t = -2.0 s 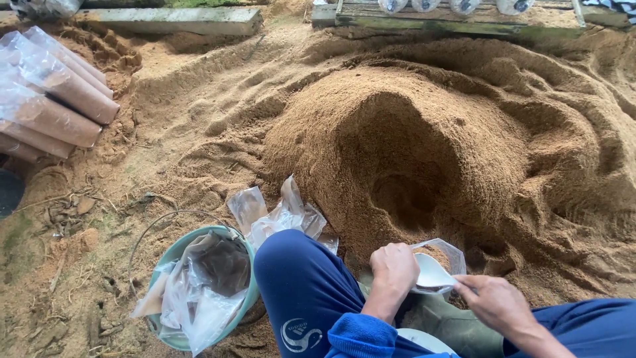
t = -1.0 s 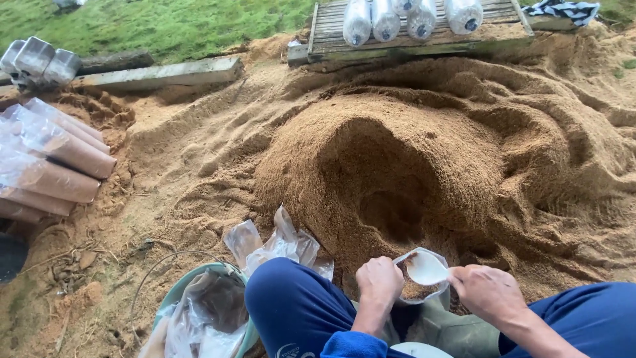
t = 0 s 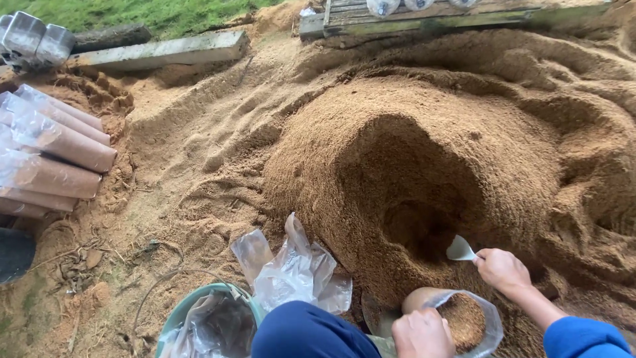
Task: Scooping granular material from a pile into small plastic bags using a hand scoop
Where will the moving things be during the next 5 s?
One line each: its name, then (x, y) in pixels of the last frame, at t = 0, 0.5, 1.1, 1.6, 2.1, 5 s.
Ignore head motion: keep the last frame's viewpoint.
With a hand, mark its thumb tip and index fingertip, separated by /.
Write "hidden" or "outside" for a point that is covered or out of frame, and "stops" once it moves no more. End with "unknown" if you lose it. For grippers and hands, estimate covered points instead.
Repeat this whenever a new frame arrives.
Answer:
white plastic scoop: (461, 251) (437, 240) (463, 248) (480, 305) (469, 330) (419, 239)
left hand: (437, 321)/(427, 325) (445, 323)/(435, 323) (420, 317)/(419, 316) (422, 314)/(417, 319) (426, 320)/(417, 321) (432, 328)/(429, 328)
right hand: (477, 258)/(478, 261) (440, 242)/(438, 239) (495, 270)/(487, 263) (534, 336)/(514, 316) (508, 346)/(498, 333) (441, 249)/(437, 247)

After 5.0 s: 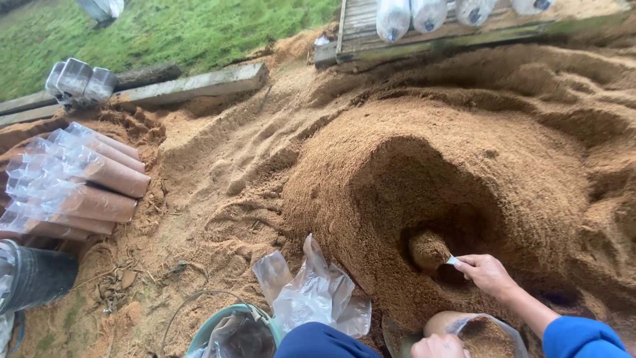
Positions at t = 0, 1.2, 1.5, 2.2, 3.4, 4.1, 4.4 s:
white plastic scoop: (435, 253) (505, 337) (479, 354) outside (512, 312) (491, 278) (454, 264)
clear plastic bag of sawdust: (477, 336) (472, 348) (472, 345) (472, 343) (475, 354) (474, 347) (473, 335)
left hand: (450, 347)/(446, 348) (436, 335)/(428, 346) (439, 343)/(429, 343) (435, 344)/(425, 342) (435, 348)/(428, 357) (439, 345)/(431, 351) (443, 345)/(436, 347)
right hand: (459, 264)/(455, 261) outside/(543, 353) outside outside (561, 338)/(546, 344) (509, 291)/(505, 288) (454, 265)/(456, 266)

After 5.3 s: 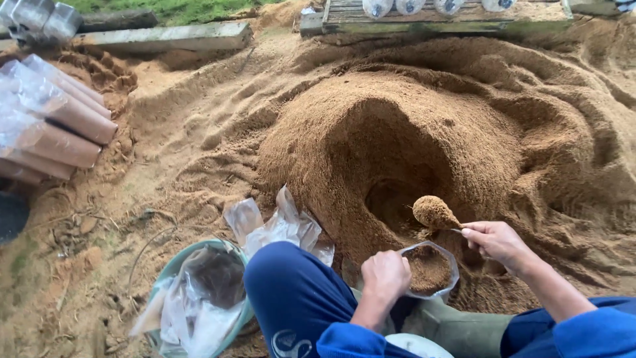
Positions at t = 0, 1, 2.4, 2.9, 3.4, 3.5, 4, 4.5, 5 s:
white plastic scoop: (438, 216) (441, 265) (446, 275) (445, 282) (430, 288) (431, 288) (438, 276) (443, 274) (442, 281)
clear plastic bag of sawdust: (428, 271) (425, 271) (430, 277) (430, 279) (432, 277) (432, 277) (429, 280) (433, 282) (433, 277)
left hand: (398, 261)/(391, 272) (401, 260)/(394, 268) (400, 269)/(393, 277) (401, 269)/(394, 279) (404, 269)/(394, 277) (404, 270)/(394, 278) (402, 272)/(395, 281) (402, 272)/(396, 280) (403, 278)/(394, 283)
right hand: (467, 234)/(459, 231) (474, 288)/(465, 276) (472, 289)/(469, 288) (470, 293)/(466, 296) (452, 302)/(457, 304) (451, 303)/(459, 308) (462, 283)/(459, 285) (474, 286)/(465, 289) (470, 290)/(465, 296)

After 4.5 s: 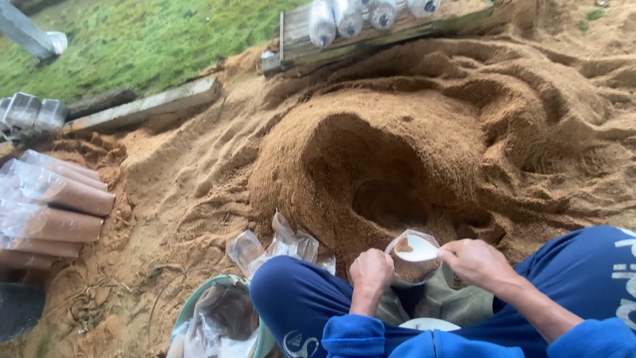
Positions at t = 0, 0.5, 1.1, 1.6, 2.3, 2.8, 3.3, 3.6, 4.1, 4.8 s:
white plastic scoop: (418, 249) (420, 255) (409, 255) (420, 247) (412, 218) (418, 240) (432, 244) (417, 262) (411, 259) (417, 257)
clear plastic bag of sawdust: (414, 260) (413, 254) (409, 257) (413, 254) (412, 253) (407, 262) (403, 256) stops
left hand: (385, 257)/(383, 266) (387, 262)/(381, 269) (387, 269)/(383, 272) (387, 265)/(382, 269) (386, 268)/(383, 273) (379, 251)/(375, 263) (384, 272)/(378, 276) (390, 270)/(382, 275) (385, 277)/(386, 280) (383, 266)/(377, 276)
right hand: (445, 251)/(441, 258) (444, 256)/(442, 263) (428, 251)/(436, 268) (440, 247)/(445, 254) (432, 232)/(436, 234) (435, 270)/(432, 276) (454, 250)/(455, 259) (439, 264)/(448, 268) (431, 265)/(440, 273) (436, 260)/(446, 262)

